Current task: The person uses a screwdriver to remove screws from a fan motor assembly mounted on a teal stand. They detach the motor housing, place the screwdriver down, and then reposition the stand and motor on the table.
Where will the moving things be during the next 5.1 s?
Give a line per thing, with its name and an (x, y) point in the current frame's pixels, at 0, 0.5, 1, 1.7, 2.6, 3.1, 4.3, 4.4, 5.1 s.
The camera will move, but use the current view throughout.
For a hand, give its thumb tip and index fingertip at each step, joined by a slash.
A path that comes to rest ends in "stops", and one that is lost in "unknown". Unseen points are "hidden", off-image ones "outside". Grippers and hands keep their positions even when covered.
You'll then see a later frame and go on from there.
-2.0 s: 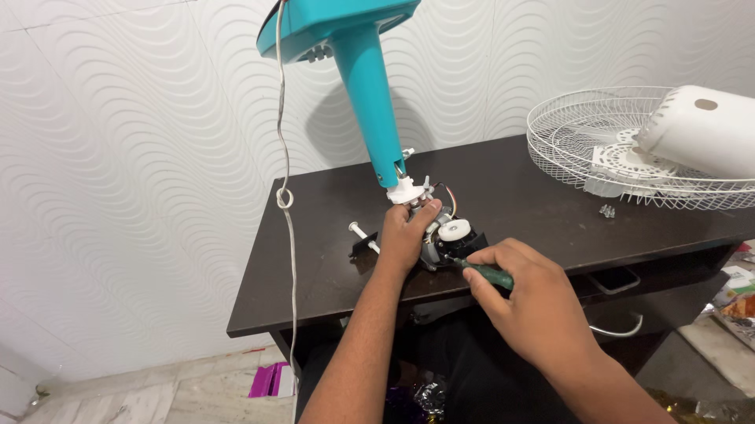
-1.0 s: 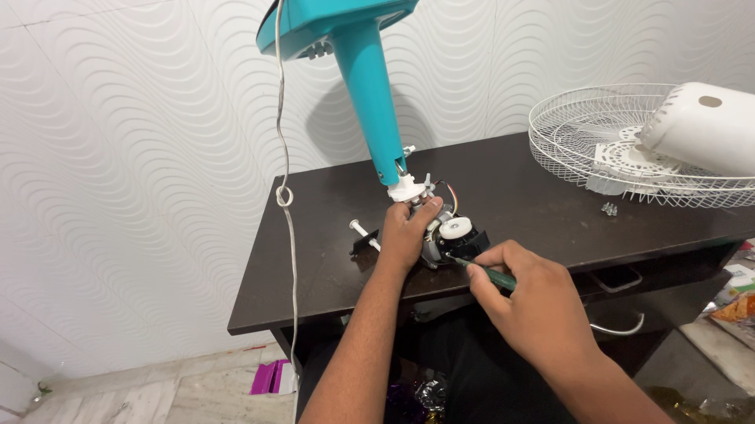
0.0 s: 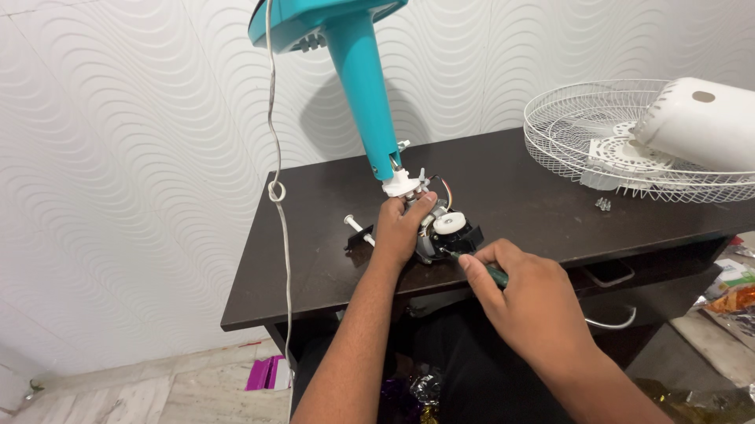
green-handled screwdriver: (490, 271) (483, 270) (488, 268) (501, 269) (490, 265) (486, 262) (458, 258) stops
teal fan stand with motor: (361, 88) (363, 88) (349, 91) stops
right hand: (471, 271)/(484, 274) (466, 266)/(477, 259) (470, 267)/(475, 261) (480, 261)/(483, 263) (469, 261)/(480, 256) (472, 266)/(469, 251) (454, 260)/(449, 242) stops

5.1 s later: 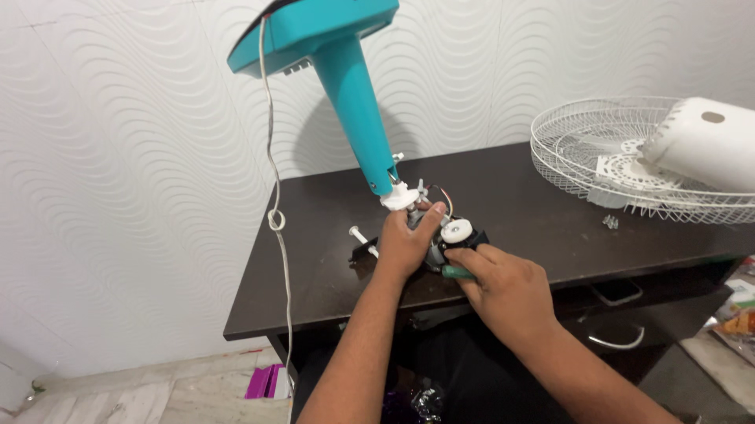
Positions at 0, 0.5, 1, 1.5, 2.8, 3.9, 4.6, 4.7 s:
green-handled screwdriver: (459, 272) (463, 270) (459, 272) (533, 207) (508, 204) (494, 225) stops
right hand: (455, 276)/(451, 255) (466, 272)/(457, 252) (455, 266)/(460, 253) (523, 203)/(523, 197) (510, 195)/(497, 208) (550, 227)/(540, 214) (566, 269)/(578, 251) (560, 291)/(571, 265)

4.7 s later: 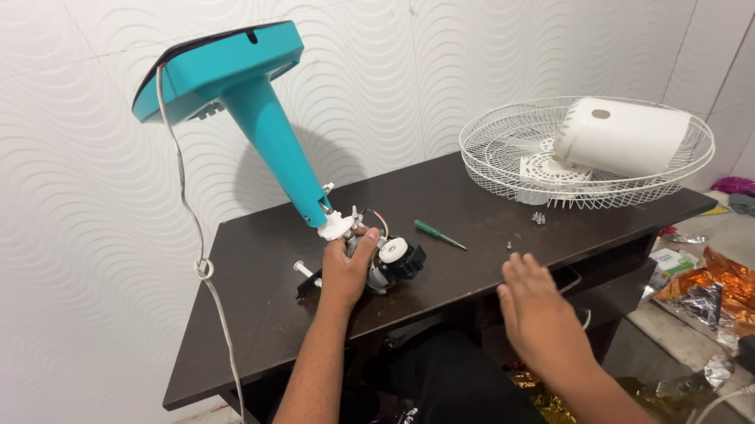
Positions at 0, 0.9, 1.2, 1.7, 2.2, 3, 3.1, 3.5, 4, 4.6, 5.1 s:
left hand: (373, 232)/(370, 237) (372, 233)/(370, 237) (372, 234)/(372, 239) (371, 235)/(371, 239) (371, 234)/(369, 238) (372, 236)/(369, 239) (372, 235)/(369, 239) (372, 236)/(372, 241) (370, 235)/(368, 238) (355, 231)/(367, 232) (358, 231)/(368, 234)
right hand: (502, 290)/(510, 263) (503, 260)/(512, 240) (508, 255)/(516, 232) (510, 259)/(519, 236) (509, 256)/(514, 233) (507, 253)/(513, 229) (506, 254)/(515, 228) (505, 254)/(515, 227) (506, 255)/(515, 230) (485, 255)/(494, 253) (466, 240)/(472, 241)

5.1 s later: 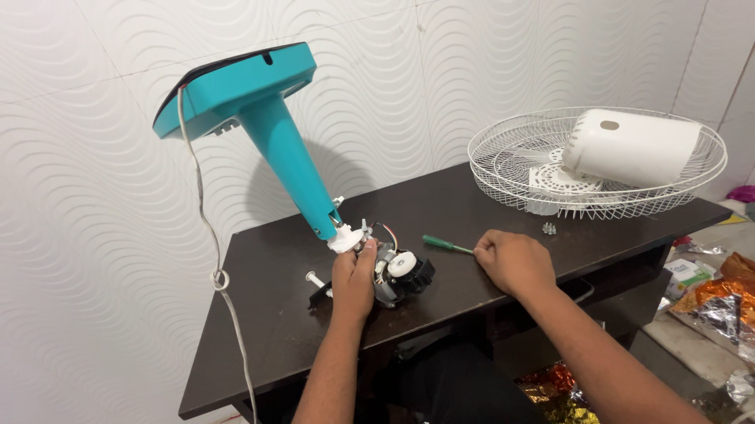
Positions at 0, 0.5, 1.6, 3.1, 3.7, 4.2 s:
green-handled screwdriver: (448, 245) (448, 243) (482, 222) (448, 242) (429, 240) (427, 236)
teal fan stand with motor: (284, 154) (280, 156) (281, 160) (274, 166) (255, 179) (259, 180)
left hand: (369, 242)/(379, 245) (384, 241)/(377, 244) (412, 268)/(387, 242) (408, 257)/(374, 232) (395, 251)/(360, 242) (390, 251)/(363, 255)
right hand: (476, 251)/(482, 251) (456, 255)/(461, 244) (478, 237)/(488, 231) (401, 245)/(416, 232) (391, 245)/(413, 222) (390, 241)/(411, 217)

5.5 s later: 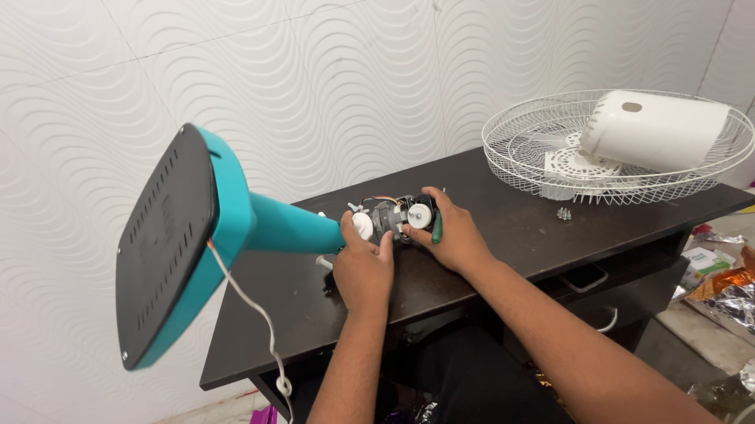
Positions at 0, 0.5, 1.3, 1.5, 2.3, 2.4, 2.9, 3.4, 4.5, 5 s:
green-handled screwdriver: (438, 224) (442, 219) (437, 222) (435, 222) (436, 225) (433, 228) (488, 209) (451, 248) (467, 256) (460, 255)
teal fan stand with motor: (265, 226) (281, 209) (280, 266) (285, 276) (305, 296) (311, 299) (313, 301) (309, 301) (314, 316) (247, 379)
black bracket with white plastic bolts: (328, 272) (330, 271) (328, 240) stops
left hand: (390, 236)/(345, 214) (377, 270)/(367, 277) (398, 290)/(356, 281) (440, 282)/(400, 285) (405, 243)/(403, 216) (402, 241)/(402, 218) (405, 246)/(406, 228) (408, 248)/(413, 221) (432, 250)/(414, 225) (430, 216)/(423, 193)
right hand: (404, 231)/(425, 190) (406, 226)/(425, 189) (404, 231)/(421, 185) (403, 234)/(420, 185) (415, 243)/(428, 179) (433, 234)/(428, 185) (470, 196)/(459, 204) (439, 252)/(432, 239) (443, 245)/(435, 251) (442, 251)/(435, 251)

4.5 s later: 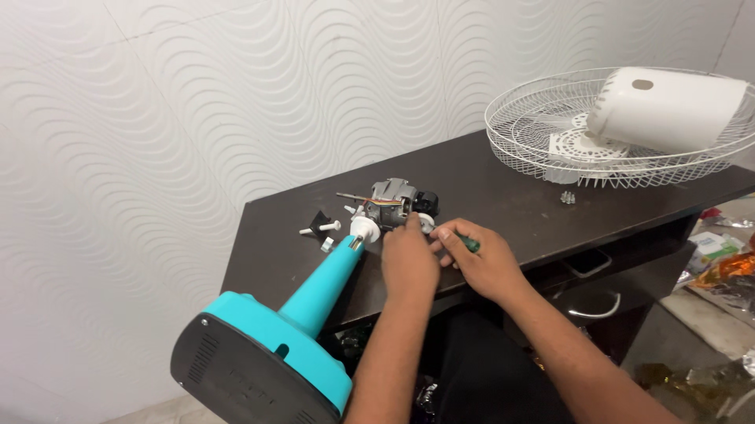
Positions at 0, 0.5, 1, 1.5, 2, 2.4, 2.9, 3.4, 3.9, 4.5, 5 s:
green-handled screwdriver: (465, 241) (459, 241) (452, 246) (448, 248) (452, 253) (434, 244) (427, 242) (425, 243) (408, 245) (400, 245) (399, 247)
teal fan stand with motor: (311, 302) (244, 363) (284, 366) (356, 344) (395, 357) (396, 356) (394, 358) (394, 358) (384, 359) stops
left hand: (430, 236)/(413, 211) (428, 202)/(421, 179) (379, 221)/(407, 186) (395, 230)/(396, 191) (424, 215)/(403, 192) (407, 218)/(391, 194) (399, 221)/(388, 192) (396, 223)/(384, 194) (382, 221)/(368, 194) (374, 224)/(358, 200) (372, 224)/(355, 201)
right hand: (441, 231)/(433, 237) (440, 237)/(433, 237) (434, 245)/(423, 236) (432, 248)/(422, 239) (433, 248)/(424, 232) (431, 249)/(436, 237) (431, 251)/(434, 245) (433, 248)/(435, 251) (415, 250)/(417, 255) (407, 250)/(407, 258) (406, 252)/(407, 257)

